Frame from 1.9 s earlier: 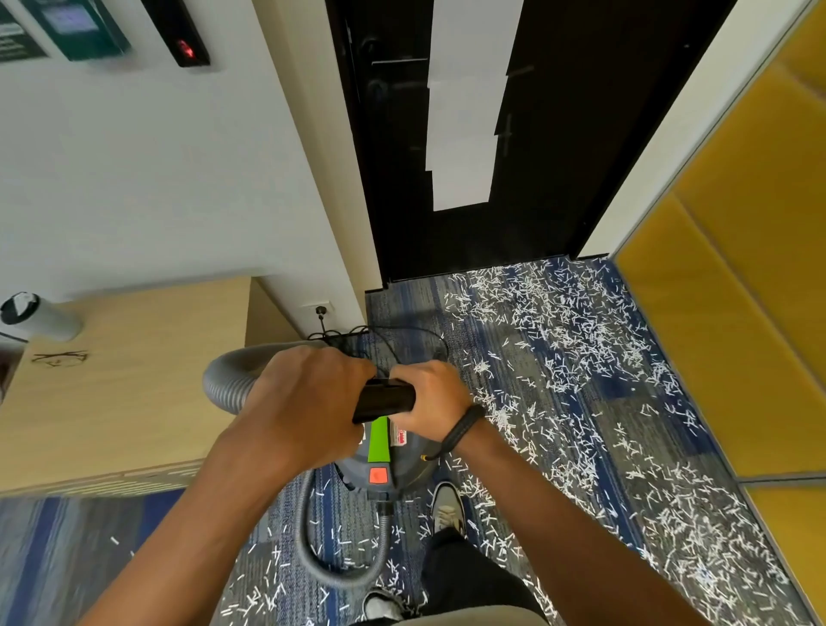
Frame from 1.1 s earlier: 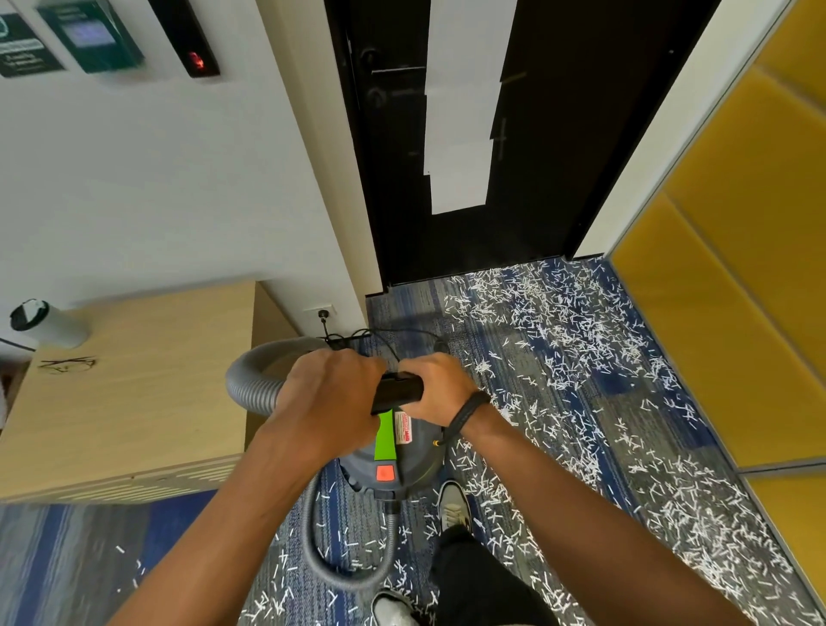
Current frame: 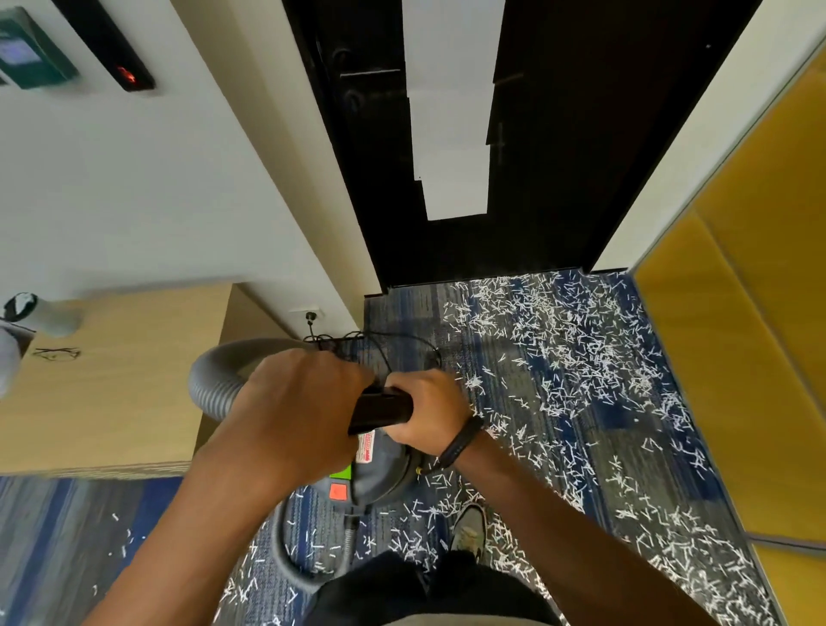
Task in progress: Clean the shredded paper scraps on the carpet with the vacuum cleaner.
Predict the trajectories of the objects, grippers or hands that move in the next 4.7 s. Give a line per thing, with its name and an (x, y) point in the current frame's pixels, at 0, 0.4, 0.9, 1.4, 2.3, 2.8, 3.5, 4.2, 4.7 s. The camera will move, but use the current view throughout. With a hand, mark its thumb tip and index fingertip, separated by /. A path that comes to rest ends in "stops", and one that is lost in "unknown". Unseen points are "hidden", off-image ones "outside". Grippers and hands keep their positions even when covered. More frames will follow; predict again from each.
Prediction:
black vacuum wand with grey hose: (382, 409) (393, 397) (394, 382) (396, 341) (411, 318) (401, 316) (357, 294) (390, 285) (350, 300)
left hand: (356, 400)/(364, 389) (368, 395)/(381, 376) (375, 382)/(384, 360) (353, 336)/(351, 324) (380, 321)/(384, 302) (368, 314)/(366, 294) (341, 285)/(327, 265) (380, 276)/(339, 267) (287, 306)/(303, 290)
right hand: (384, 415)/(392, 404) (396, 404)/(402, 391) (394, 387)/(405, 380) (387, 362)/(406, 316) (410, 317)/(401, 316) (402, 353)/(401, 315) (354, 311)/(362, 303) (388, 291)/(396, 292) (363, 310)/(362, 286)

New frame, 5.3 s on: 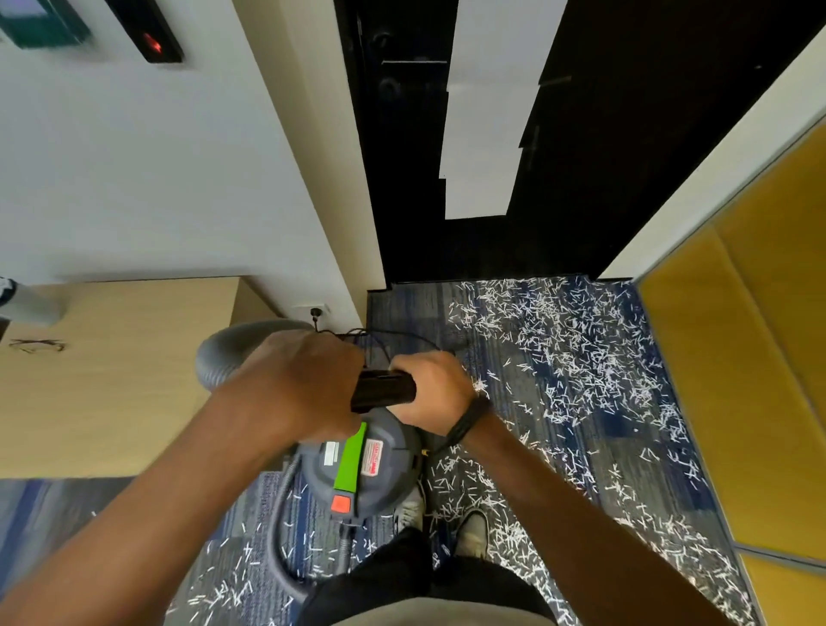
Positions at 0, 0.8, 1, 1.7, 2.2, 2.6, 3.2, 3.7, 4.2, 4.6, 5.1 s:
black vacuum wand with grey hose: (385, 388) (382, 413) (382, 414) (360, 408) (360, 417) (352, 422) (325, 437) (359, 410) (425, 363) (423, 357) (414, 322)
left hand: (360, 408)/(346, 388) (367, 412)/(370, 390) (366, 406)/(373, 386) (349, 407)/(348, 381) (351, 416)/(353, 391) (336, 425)/(347, 403) (310, 446)/(309, 427) (344, 419)/(343, 390) (407, 371)/(407, 345) (395, 357)/(397, 336) (389, 321)/(388, 301)
right hand: (389, 395)/(397, 388) (384, 419)/(390, 404) (384, 419)/(390, 404) (366, 411)/(372, 399) (372, 416)/(380, 410) (366, 421)/(371, 417) (345, 433)/(346, 424) (370, 409)/(379, 400) (426, 368)/(423, 366) (426, 366)/(421, 362) (419, 326)/(413, 329)

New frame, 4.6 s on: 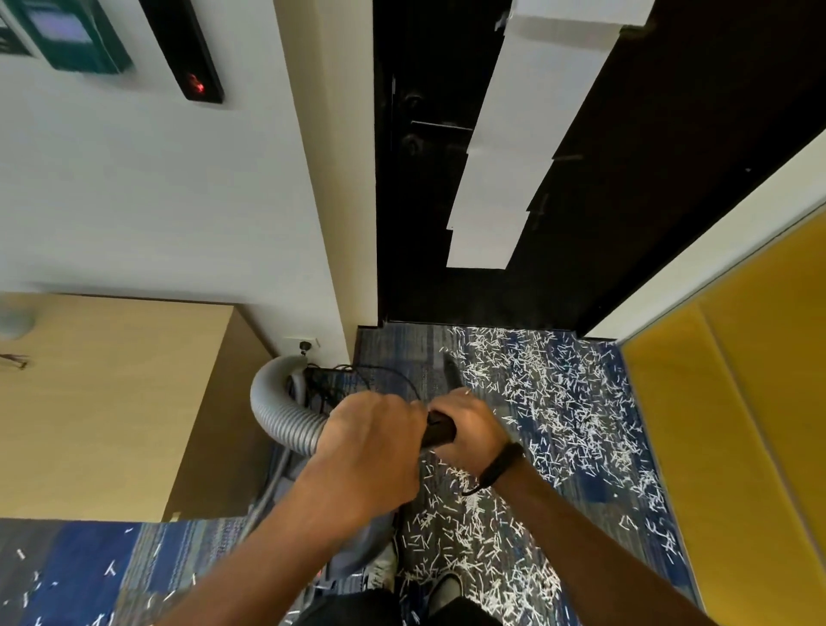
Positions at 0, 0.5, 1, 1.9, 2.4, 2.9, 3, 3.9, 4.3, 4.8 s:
black vacuum wand with grey hose: (439, 428) (429, 387) (458, 366) (473, 402) (482, 396) (518, 364) (523, 363) (595, 360) (622, 354) (639, 353)
left hand: (417, 434)/(418, 409) (408, 388)/(407, 365) (442, 369)/(441, 346) (480, 398)/(475, 367) (493, 392)/(487, 363) (524, 366)/(517, 339) (530, 366)/(524, 340) (605, 367)/(593, 338) (632, 361)/(623, 332) (626, 365)/(629, 335)
right hand: (435, 432)/(433, 430) (429, 386)/(425, 392) (455, 366)/(454, 371) (468, 406)/(468, 404) (479, 404)/(475, 400) (508, 367)/(509, 368) (512, 369)/(511, 367) (583, 368)/(585, 367) (615, 364)/(615, 360) (628, 362)/(628, 360)

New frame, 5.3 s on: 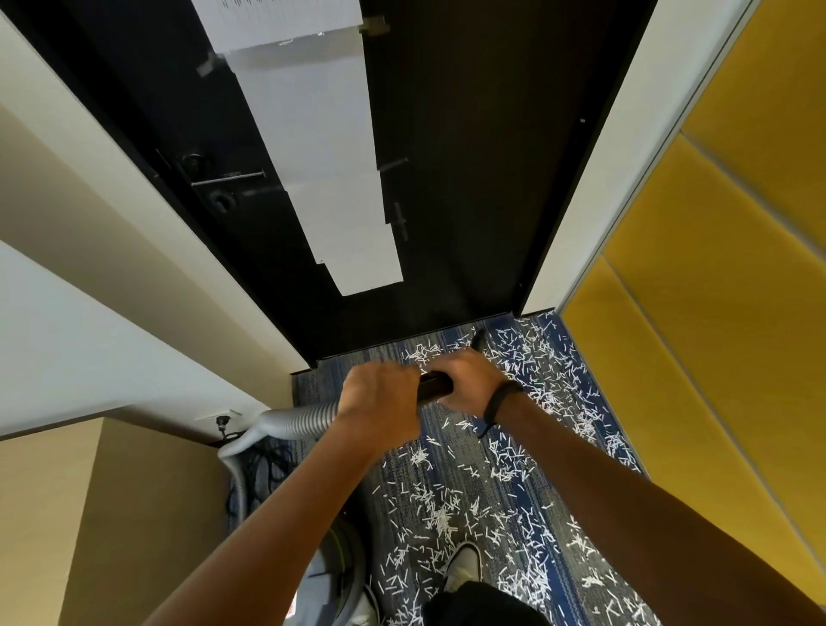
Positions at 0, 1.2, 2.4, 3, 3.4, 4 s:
black vacuum wand with grey hose: (434, 385) (318, 442) (359, 428) (310, 479) (261, 528) (276, 511)
left hand: (414, 399)/(413, 370) (293, 458)/(296, 420) (331, 444)/(332, 410) (281, 497)/(290, 452) (221, 548)/(237, 500) (238, 540)/(245, 490)
right hand: (442, 388)/(437, 390) (324, 439)/(327, 436) (370, 426)/(365, 426) (328, 470)/(326, 470) (287, 518)/(286, 511) (300, 496)/(293, 498)

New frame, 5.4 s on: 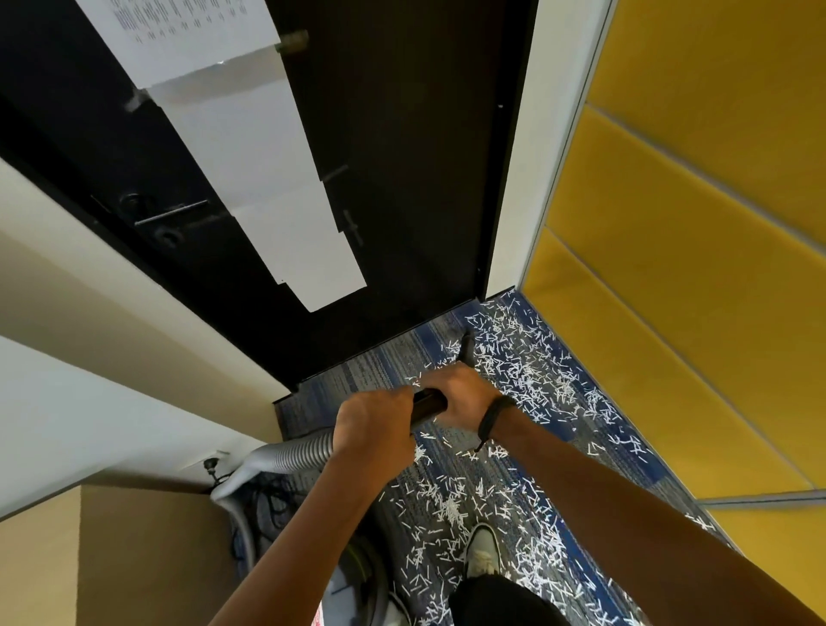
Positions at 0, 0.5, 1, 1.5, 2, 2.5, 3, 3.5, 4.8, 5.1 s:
black vacuum wand with grey hose: (429, 404) (459, 362) (486, 339) (504, 321) (490, 333) (496, 350) (528, 356) (530, 366) (511, 355) (513, 359)
left hand: (414, 422)/(405, 388) (449, 377)/(439, 346) (475, 352)/(467, 325) (490, 334)/(483, 309) (484, 345)/(473, 317) (487, 362)/(476, 335) (511, 374)/(506, 345) (518, 381)/(512, 349) (502, 370)/(494, 342) (504, 373)/(498, 342)
right hand: (435, 403)/(431, 402) (460, 366)/(457, 366) (485, 345)/(485, 344) (505, 328)/(503, 326) (491, 339)/(490, 337) (493, 356)/(493, 353) (524, 366)/(520, 359) (529, 375)/(524, 368) (515, 361)/(510, 357) (516, 366)/(512, 361)

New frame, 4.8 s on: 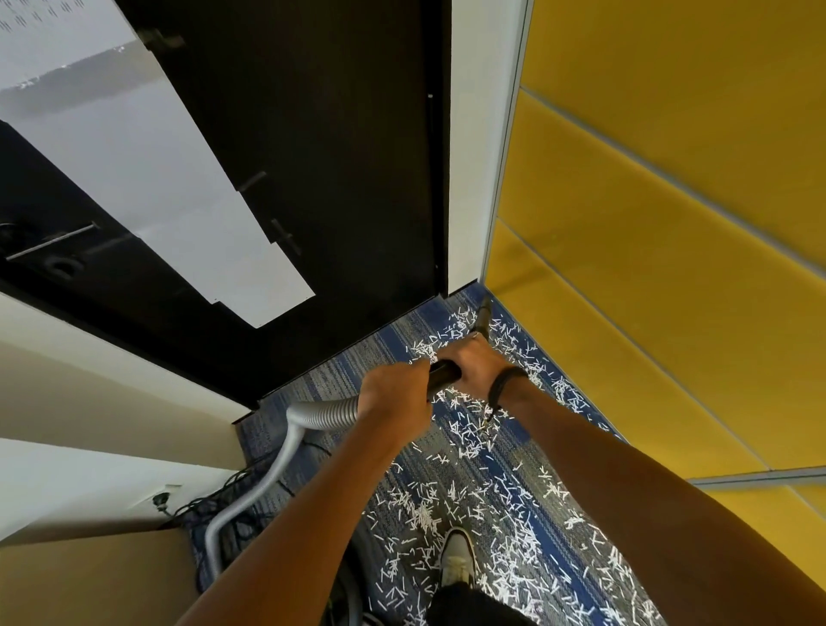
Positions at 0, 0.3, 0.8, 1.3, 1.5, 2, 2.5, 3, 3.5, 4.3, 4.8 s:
black vacuum wand with grey hose: (443, 374) (444, 379) (416, 396) (386, 394) (389, 399) (437, 407) (454, 412) (439, 413) (453, 423) (385, 406) (365, 412)
left hand: (429, 394)/(420, 363) (431, 397)/(424, 363) (406, 412)/(400, 376) (377, 412)/(368, 373) (375, 418)/(364, 381) (424, 427)/(415, 394) (442, 429)/(435, 394) (428, 431)/(420, 395) (440, 441)/(435, 405) (374, 423)/(374, 385) (354, 431)/(347, 397)
right hand: (451, 377)/(443, 375) (452, 382)/(446, 379) (425, 396)/(421, 395) (396, 394)/(394, 395) (396, 398)/(393, 398) (439, 411)/(440, 407) (459, 415)/(457, 409) (447, 416)/(441, 411) (458, 423)/(457, 419) (398, 405)/(396, 403) (377, 409)/(373, 409)

